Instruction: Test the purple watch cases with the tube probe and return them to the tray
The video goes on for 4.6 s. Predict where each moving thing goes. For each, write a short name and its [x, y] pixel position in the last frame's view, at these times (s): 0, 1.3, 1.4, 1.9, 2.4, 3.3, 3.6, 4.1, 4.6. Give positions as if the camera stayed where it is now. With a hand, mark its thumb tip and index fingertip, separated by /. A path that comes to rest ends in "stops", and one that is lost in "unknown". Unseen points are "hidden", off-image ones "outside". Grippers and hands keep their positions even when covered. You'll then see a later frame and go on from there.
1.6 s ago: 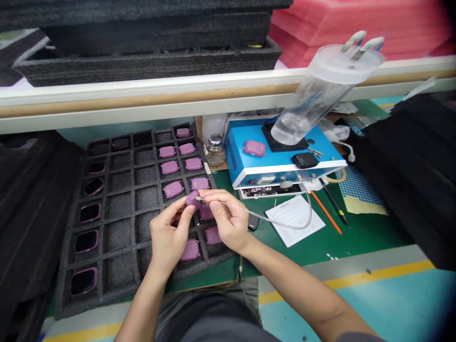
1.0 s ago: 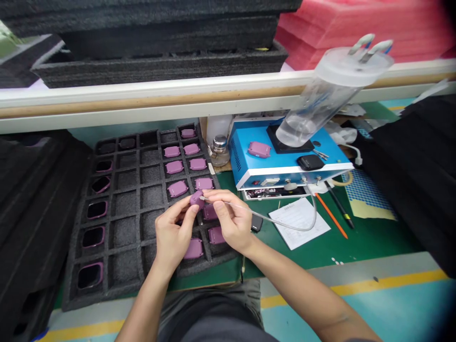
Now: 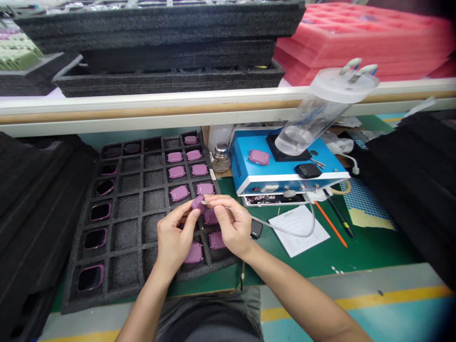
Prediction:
tube probe with metal tip: [261, 221] [259, 226] [261, 226] [262, 231] [260, 231] [259, 228] stops
purple watch case: [199, 203] [171, 143] stops
purple watch case: [132, 149] [133, 150] [133, 150] [195, 209] [195, 209] [194, 208] [194, 209] [195, 205] [198, 204]
left hand: [198, 209]/[198, 201] [135, 151]/[138, 147] [139, 154]/[144, 149] [202, 207]/[198, 199] [203, 211]/[200, 201] [203, 212]/[201, 202] [203, 212]/[201, 202] [203, 210]/[200, 200] [204, 209]/[200, 199]

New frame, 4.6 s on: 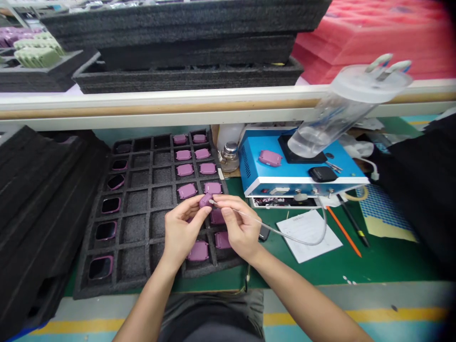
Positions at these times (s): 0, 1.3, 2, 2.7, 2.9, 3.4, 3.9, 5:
tube probe with metal tip: [271, 228] [269, 229] [271, 228] [272, 227] [271, 228] [271, 228] [273, 227] [267, 236]
purple watch case: [207, 201] [206, 202] [206, 199] [206, 198] [206, 199] [206, 199] [207, 198] [161, 258]
left hand: [212, 207]/[208, 196] [211, 207]/[208, 196] [213, 205]/[207, 194] [213, 205]/[206, 194] [213, 204]/[206, 194] [212, 205]/[206, 194] [212, 204]/[206, 194] [103, 287]/[116, 266]

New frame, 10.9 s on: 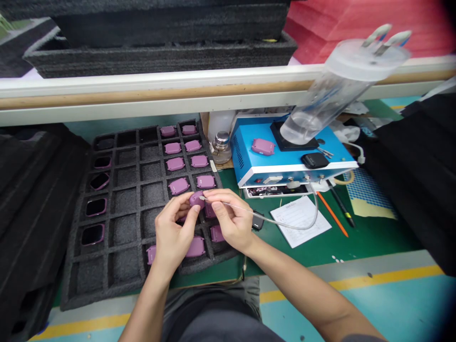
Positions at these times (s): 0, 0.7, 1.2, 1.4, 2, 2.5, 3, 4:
right hand: [214, 203]/[206, 203] [214, 203]/[206, 203] [214, 202]/[206, 202] [214, 203]/[206, 203] [214, 203]/[206, 203] [214, 203]/[206, 202] [214, 203]/[206, 203] [220, 212]/[215, 211]

